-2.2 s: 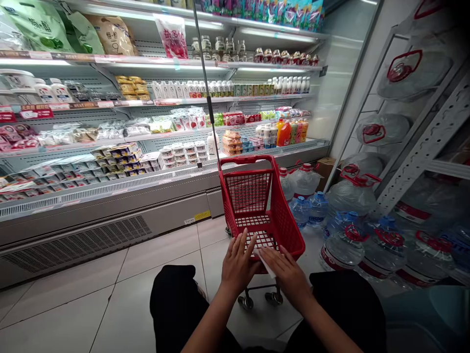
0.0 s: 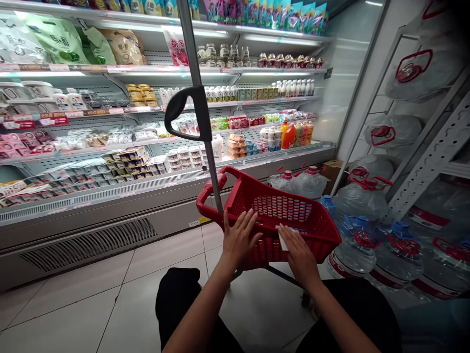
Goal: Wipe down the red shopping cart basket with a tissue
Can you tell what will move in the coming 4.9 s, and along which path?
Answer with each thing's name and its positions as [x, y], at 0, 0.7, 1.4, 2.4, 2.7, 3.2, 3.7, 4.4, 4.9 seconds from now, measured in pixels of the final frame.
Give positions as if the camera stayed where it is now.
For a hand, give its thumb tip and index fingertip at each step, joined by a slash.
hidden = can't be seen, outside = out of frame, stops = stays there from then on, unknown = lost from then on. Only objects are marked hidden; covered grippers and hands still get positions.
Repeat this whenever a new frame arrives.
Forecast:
red shopping cart: [270, 221] [272, 218] [271, 215] [272, 219] [271, 218] [268, 216] [263, 216] [261, 213] [263, 219]
white tissue: [283, 239] [273, 230] [264, 221] [283, 229] [260, 227] [298, 234] [308, 239] [281, 237] [294, 261]
left hand: [261, 232]/[259, 213] [269, 242]/[259, 210] [258, 233]/[255, 213] [251, 239]/[255, 219] [251, 237]/[255, 215] [257, 238]/[262, 217] [245, 235]/[255, 214] [265, 231]/[258, 212] [259, 228]/[250, 213]
right hand: [292, 249]/[279, 227] [238, 234]/[231, 218] [265, 239]/[256, 219] [288, 241]/[283, 222] [269, 238]/[260, 221] [301, 240]/[293, 223] [317, 246]/[304, 228] [293, 251]/[278, 231] [312, 290]/[287, 274]

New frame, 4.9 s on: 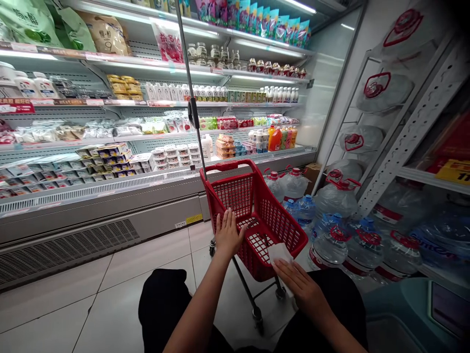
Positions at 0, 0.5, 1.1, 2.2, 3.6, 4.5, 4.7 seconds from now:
red shopping cart: [251, 218] [244, 214] [243, 213] [238, 210] [239, 215] [241, 212] [240, 210]
white tissue: [279, 256] [283, 237] [262, 245] [233, 233] [267, 213] [275, 200] [260, 210]
left hand: [247, 227]/[238, 212] [243, 241]/[242, 223] [249, 252]/[246, 230] [240, 243]/[229, 222] [259, 240]/[254, 219] [242, 250]/[244, 229] [232, 247]/[236, 229]
right hand: [294, 282]/[273, 268] [300, 257]/[281, 242] [270, 252]/[256, 247] [242, 245]/[229, 237] [280, 226]/[263, 215] [286, 213]/[272, 202] [268, 225]/[255, 212]

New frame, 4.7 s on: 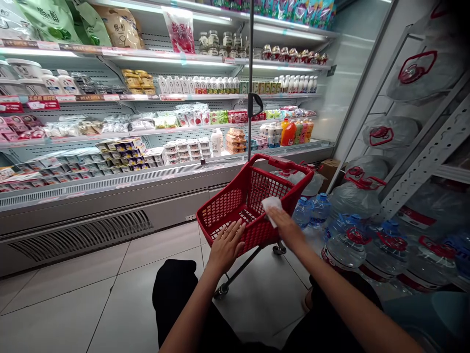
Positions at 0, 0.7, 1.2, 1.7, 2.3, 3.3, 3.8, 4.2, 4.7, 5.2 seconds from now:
red shopping cart: [251, 206] [250, 208] [258, 208] [257, 207] [261, 206] [256, 208] [258, 206] [259, 207] [269, 212] [275, 215]
white tissue: [272, 207] [265, 214] [259, 220] [250, 262] [272, 238] [288, 246] [295, 246] [287, 237] [310, 247] [276, 224]
left hand: [242, 242]/[246, 224] [263, 246]/[257, 224] [246, 253]/[242, 216] [249, 250]/[246, 223] [257, 249]/[253, 217] [262, 260]/[263, 223] [277, 251]/[278, 223] [269, 238]/[267, 215] [256, 225]/[253, 206] [256, 224]/[258, 204]
right hand: [279, 222]/[266, 209] [273, 231]/[260, 217] [271, 234]/[256, 223] [265, 273]/[242, 251] [284, 263]/[264, 241] [296, 255]/[284, 237] [300, 265]/[291, 244] [290, 251]/[282, 228] [315, 253]/[311, 231] [280, 235]/[273, 215]

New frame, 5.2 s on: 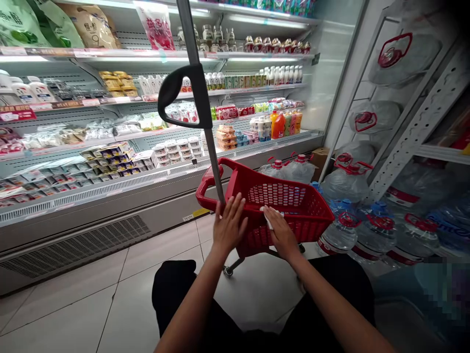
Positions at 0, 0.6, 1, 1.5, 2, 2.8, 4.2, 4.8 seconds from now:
red shopping cart: [264, 208] [269, 205] [266, 207] [267, 206] [264, 206] [257, 202] [238, 200] [236, 200]
white tissue: [267, 217] [282, 216] [291, 216] [290, 217] [288, 218] [279, 219] [278, 223] [268, 230]
left hand: [247, 218]/[248, 199] [259, 217]/[257, 192] [250, 213]/[248, 197] [257, 215]/[250, 193] [259, 218]/[252, 201] [268, 226]/[262, 206] [261, 233]/[248, 216] [256, 236]/[247, 217]
right hand: [272, 226]/[264, 208] [234, 215]/[231, 198] [296, 224]/[286, 207] [252, 219]/[244, 202] [291, 223]/[283, 207] [282, 223]/[274, 209] [297, 243]/[276, 229] [284, 236]/[267, 226]

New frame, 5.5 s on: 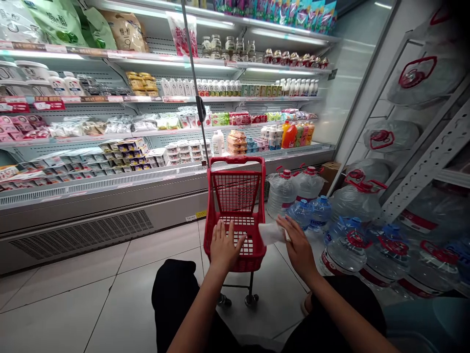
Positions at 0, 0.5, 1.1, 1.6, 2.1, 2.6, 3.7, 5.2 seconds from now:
red shopping cart: [236, 213] [235, 215] [238, 212] [245, 209] [249, 210] [248, 209] [244, 207] [253, 205]
white tissue: [271, 233] [253, 241] [248, 226] [272, 209] [267, 215] [278, 210] [262, 217] [269, 236]
left hand: [243, 237]/[232, 221] [236, 250]/[237, 230] [224, 239]/[223, 222] [236, 242]/[239, 224] [233, 241]/[237, 223] [235, 241]/[238, 223] [237, 240]/[235, 221] [259, 247]/[254, 220]
right hand: [286, 237]/[274, 220] [259, 257]/[245, 255] [259, 241]/[243, 237] [281, 221]/[265, 214] [275, 227]/[259, 220] [282, 225]/[266, 215] [269, 228]/[254, 221] [279, 258]/[260, 243]

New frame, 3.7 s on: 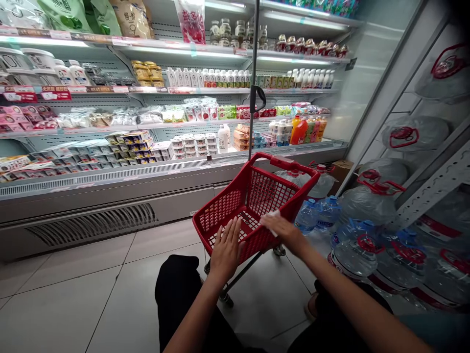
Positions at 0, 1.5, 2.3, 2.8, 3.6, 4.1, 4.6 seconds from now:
red shopping cart: [251, 206] [260, 203] [264, 202] [263, 206] [259, 205] [264, 210] [272, 204]
white tissue: [270, 218] [277, 238] [275, 243] [310, 240] [306, 230] [295, 222] hidden
left hand: [243, 240]/[241, 221] [265, 248]/[261, 220] [261, 246]/[267, 223] [275, 246]/[272, 216] [261, 225]/[261, 206] [248, 217]/[249, 197] [271, 234]/[269, 203]
right hand: [277, 229]/[261, 221] [286, 261]/[268, 245] [274, 259]/[264, 240] [299, 253]/[295, 234] [296, 237]/[294, 219] [288, 228]/[284, 212] [249, 221]/[244, 205]

